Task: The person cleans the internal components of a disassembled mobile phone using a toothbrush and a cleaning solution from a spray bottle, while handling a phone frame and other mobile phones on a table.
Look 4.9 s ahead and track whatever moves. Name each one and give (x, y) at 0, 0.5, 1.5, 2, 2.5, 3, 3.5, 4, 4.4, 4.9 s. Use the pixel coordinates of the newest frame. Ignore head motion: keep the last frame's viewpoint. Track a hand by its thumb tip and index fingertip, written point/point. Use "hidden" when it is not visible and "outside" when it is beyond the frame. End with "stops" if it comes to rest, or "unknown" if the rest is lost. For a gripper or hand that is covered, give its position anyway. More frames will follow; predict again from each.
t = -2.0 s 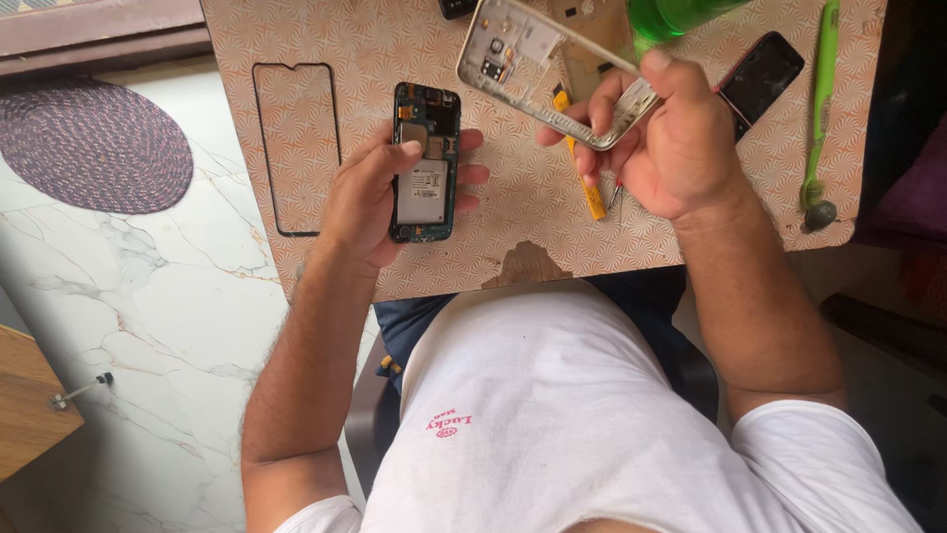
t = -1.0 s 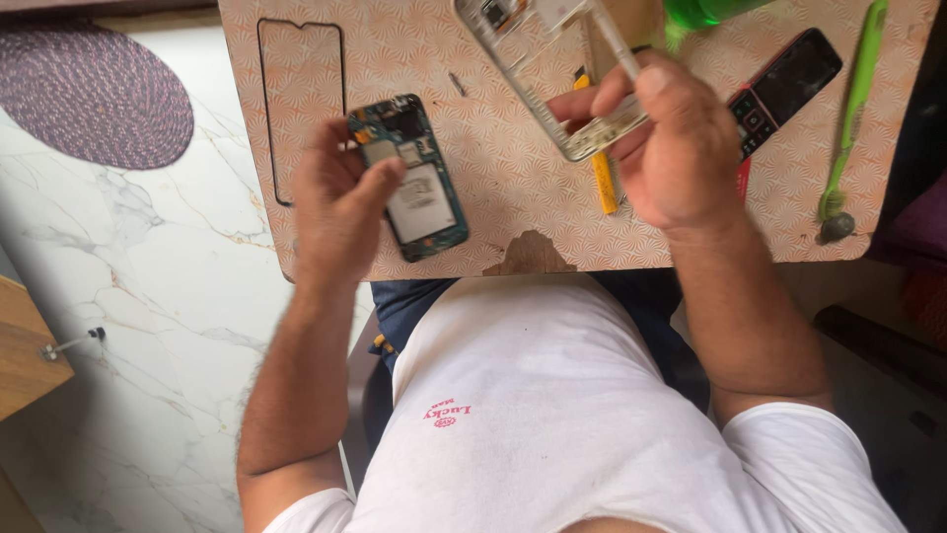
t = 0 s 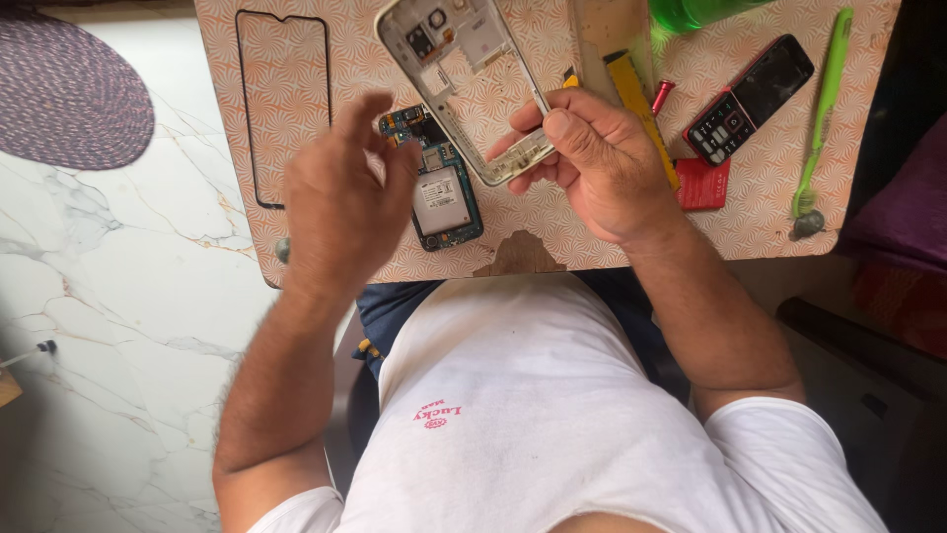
white phone midframe: (466, 83) (471, 75) (525, 149) (525, 149) (525, 149) (525, 149) (525, 149) (525, 149) (530, 130) (541, 104)
long silver side button: (445, 80) (445, 80) (445, 80) (445, 80) (438, 78) (428, 75) (388, 102) (401, 73) (399, 2) (399, 2)
left hand: (411, 144)/(384, 94) (396, 56)/(409, 38) (391, 127)/(384, 95) (397, 113)/(390, 89) (389, 133)/(369, 100) (396, 93)/(389, 60) (371, 101)/(385, 100) (384, 56)/(387, 68) (410, 74)/(379, 6) (453, 255)/(415, 114)
right hand: (562, 117)/(522, 122) (546, 134)/(506, 132) (566, 170)/(573, 126) (450, 89)/(456, 75) (441, 66)/(449, 56) (440, 87)/(454, 40) (415, 146)/(415, 79) (520, 133)/(533, 91) (552, 120)/(556, 74) (573, 91)/(575, 53)

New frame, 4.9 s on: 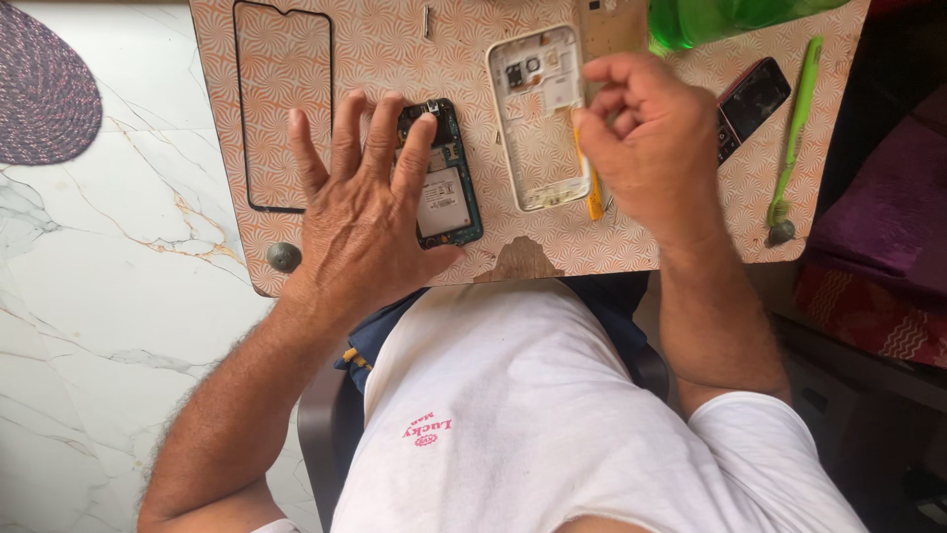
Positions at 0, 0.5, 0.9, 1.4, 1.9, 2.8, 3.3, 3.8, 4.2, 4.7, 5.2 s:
opened smartphone body with circuit board: (441, 175) (441, 175) (441, 175) (441, 175) (441, 175) (426, 144) (404, 141) stops
white phone midframe: (542, 118) (475, 115) (347, 102) (314, 105) (311, 101) (320, 107) (468, 146) (499, 167) (507, 173) (520, 178) (522, 176)
left hand: (454, 263)/(424, 122) (447, 121)/(446, 96) (299, 99)/(309, 92) (255, 111)/(267, 94) (250, 108)/(264, 92) (277, 103)/(292, 106) (440, 140)/(450, 127) (474, 157)/(478, 149) (479, 161)/(479, 157) (493, 189)/(498, 145) (487, 187)/(498, 151)
right hand: (581, 110)/(586, 75) (532, 106)/(543, 76) (496, 153)/(500, 143) (459, 68)/(458, 57) outside (449, 209)/(441, 108) (591, 161)/(612, 138) (571, 183)/(563, 145) (568, 198)/(545, 177) (573, 201)/(554, 180) (573, 203)/(558, 182)

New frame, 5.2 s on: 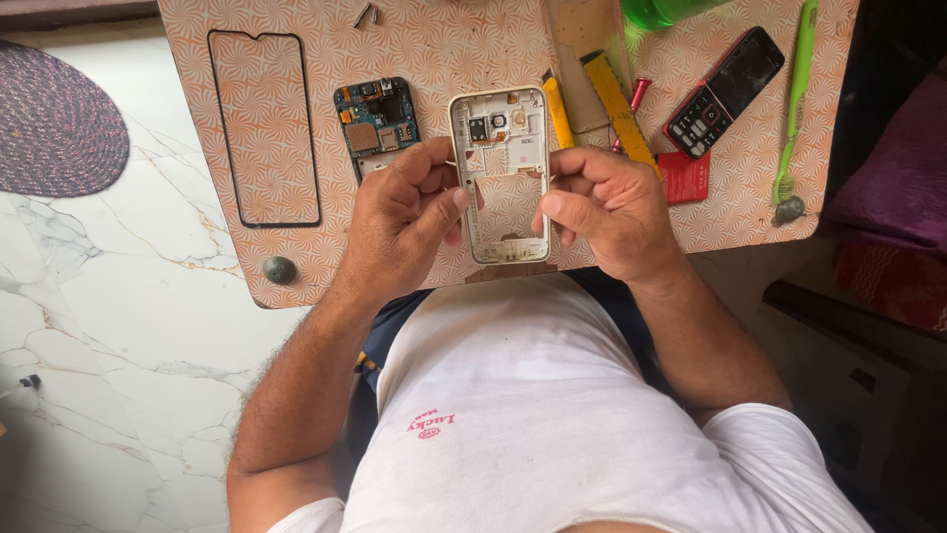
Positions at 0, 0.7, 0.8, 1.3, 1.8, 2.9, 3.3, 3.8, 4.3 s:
white phone midframe: (500, 175) (514, 155) (518, 157) (493, 172) stops
left hand: (461, 190)/(470, 152) (411, 173)/(397, 137) (366, 160)/(345, 125) (353, 214)/(336, 195) (361, 184)/(342, 185) (397, 235)/(359, 186) (398, 227)/(364, 196) (472, 224)/(459, 212) (495, 252)/(489, 217)
right hand: (553, 199)/(538, 178) (556, 181)/(548, 156) (553, 180)/(548, 148) (531, 185)/(534, 140) (425, 143)/(405, 96) (396, 85)/(403, 78) (508, 129)/(522, 100) (635, 155)/(644, 141) (606, 167)/(630, 110)

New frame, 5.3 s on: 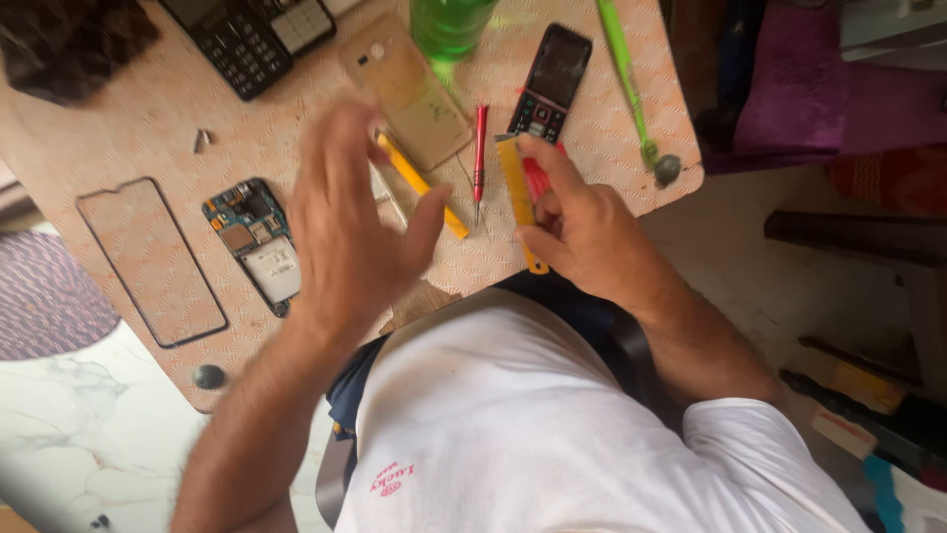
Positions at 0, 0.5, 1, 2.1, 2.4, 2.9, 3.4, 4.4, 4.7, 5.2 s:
white phone midframe: (388, 200) (388, 200) (388, 200) (388, 200) (388, 200) (388, 200) (388, 200) (387, 226) stops
flat yellow metal ruler: (521, 203) (538, 188) (585, 152) (601, 151) stops
green spray bottle: (451, 22) outside (472, 35) (498, 30) stops
gold phone back cover: (407, 92) (407, 92) (407, 92) (451, 92) stops
red precision screwdriver: (479, 158) (479, 158) (479, 158) (493, 166) (462, 188) (417, 194) (393, 217) (443, 230) (434, 223) (468, 175)
left hand: (446, 191)/(376, 104) (496, 11)/outside (442, 13)/(424, 28) (420, 87)/(414, 75) (393, 96)/(376, 70) (278, 232)/(258, 222) (355, 283)/(294, 236) (371, 242)/(301, 193) (375, 239)/(323, 190) (372, 236)/(334, 192)
right hand: (522, 235)/(526, 141) (536, 219)/(547, 156) (580, 167)/(594, 131) (497, 193)/(486, 176) (483, 193)/(462, 155) (430, 199)/(412, 177) (380, 267)/(387, 165) (426, 223)/(424, 192) (429, 226)/(426, 196) (474, 202)/(479, 166)

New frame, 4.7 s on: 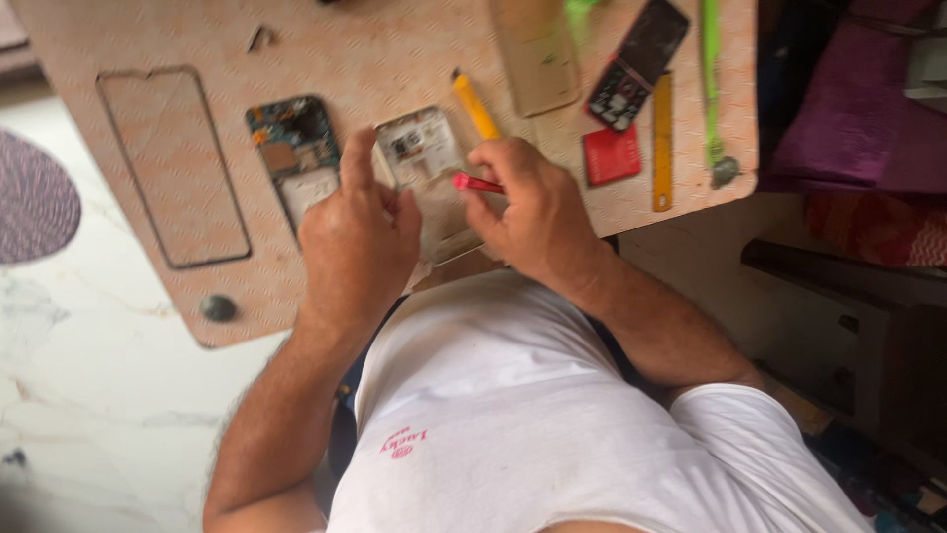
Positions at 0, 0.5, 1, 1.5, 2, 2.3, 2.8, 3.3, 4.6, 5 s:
white phone midframe: (431, 184) (429, 178) (429, 178) (429, 178) (429, 178) (429, 178) (448, 171) (468, 145) (445, 124) (468, 147)
red precision screwdriver: (481, 185) (520, 142) (539, 134) stops
green toothbrush: (712, 81) (712, 81) (711, 58) (707, 139) (613, 136) (550, 206) stops
left hand: (407, 194)/(363, 129) (404, 190)/(373, 135) (401, 194)/(375, 141) (391, 190)/(356, 125) (394, 177)/(340, 122) (387, 180)/(337, 138) (391, 194)/(386, 169) (412, 191)/(389, 142) (410, 178)/(403, 133) (420, 192)/(418, 150)
right hand: (470, 188)/(478, 155) (518, 172)/(533, 135) (698, 97)/(731, 27) (679, 170)/(695, 138) (637, 157)/(652, 136) (515, 238)/(517, 173) (502, 237)/(488, 201) (511, 213)/(499, 176) (522, 196)/(487, 177) (517, 208)/(494, 187)

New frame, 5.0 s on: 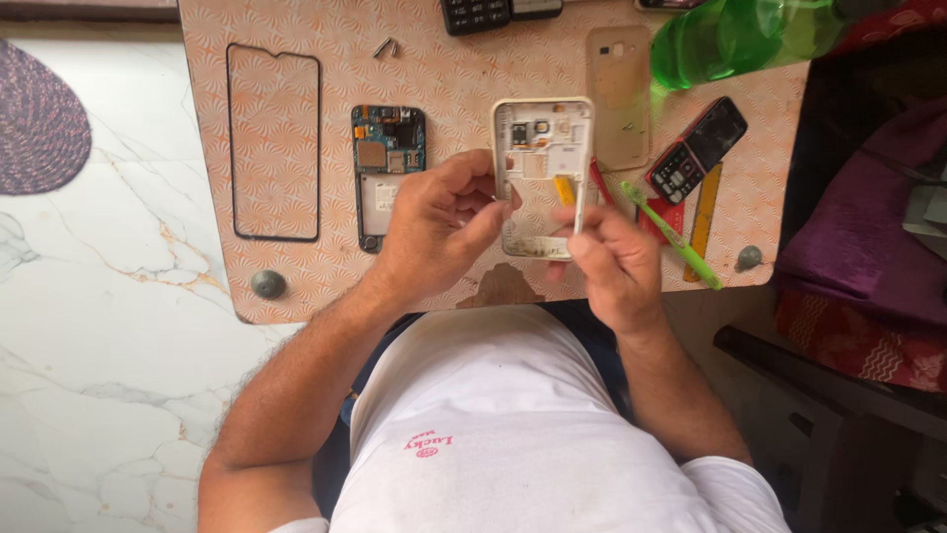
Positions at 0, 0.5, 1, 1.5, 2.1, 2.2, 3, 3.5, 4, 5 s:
opened smartphone body with circuit board: (389, 176) (389, 176) (386, 177) (397, 163) (442, 200) (437, 199) (392, 196) (399, 178) stops
white phone midframe: (542, 178) (521, 203) (521, 203) (521, 203) (521, 203) (521, 203) (521, 203) (521, 203) (521, 203) (383, 218)
left hand: (505, 205)/(514, 168) (367, 201)/(337, 169) (389, 257)/(376, 228) (395, 249)/(371, 219) (408, 211)/(427, 184) (418, 223)/(423, 183) (377, 203)/(341, 143) (381, 190)/(353, 131) (446, 197)/(436, 171) (344, 223)/(324, 179)
right hand: (579, 240)/(559, 218) (539, 240)/(553, 208) (416, 138)/(411, 103) (412, 128)/(420, 103) (458, 145)/(457, 111) (456, 147)/(458, 112) (544, 202)/(555, 161) (558, 189)/(564, 163) (569, 191)/(579, 194) (507, 153)/(518, 130)

